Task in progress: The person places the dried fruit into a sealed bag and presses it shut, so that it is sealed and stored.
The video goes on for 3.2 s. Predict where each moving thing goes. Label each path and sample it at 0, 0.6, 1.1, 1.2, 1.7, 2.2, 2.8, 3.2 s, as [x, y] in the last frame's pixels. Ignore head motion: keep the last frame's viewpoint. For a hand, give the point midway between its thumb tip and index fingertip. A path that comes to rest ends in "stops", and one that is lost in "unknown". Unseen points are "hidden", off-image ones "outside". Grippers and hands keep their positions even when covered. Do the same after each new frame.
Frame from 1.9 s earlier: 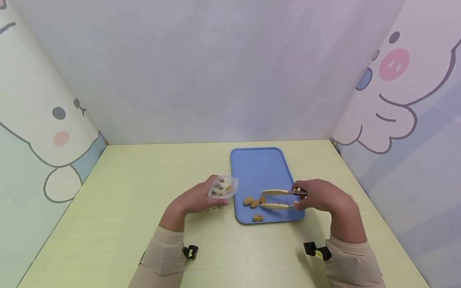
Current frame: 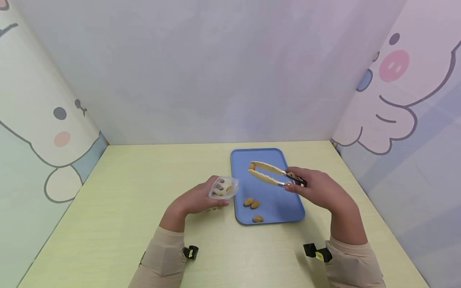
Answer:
yellow-tipped metal tongs: [279, 176] [271, 176] [265, 178] [263, 179] [255, 184] [254, 185] [254, 185] [263, 180]
brown almond: [252, 166] [245, 166] [236, 169] [234, 170] [226, 177] [224, 179] hidden hidden
right hand: [286, 184] [280, 183] [274, 187] [272, 187] [264, 191] [261, 192] [262, 191] [270, 188]

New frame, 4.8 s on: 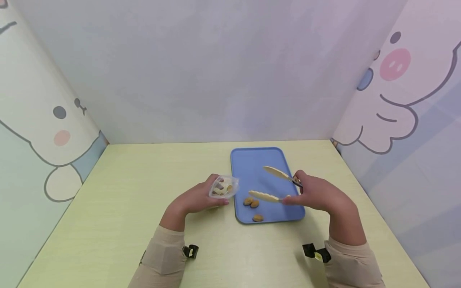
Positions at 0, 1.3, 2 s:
yellow-tipped metal tongs: [284, 188] [281, 202] [281, 188]
brown almond: [255, 204] [256, 202] [258, 181]
right hand: [292, 196] [290, 209] [291, 197]

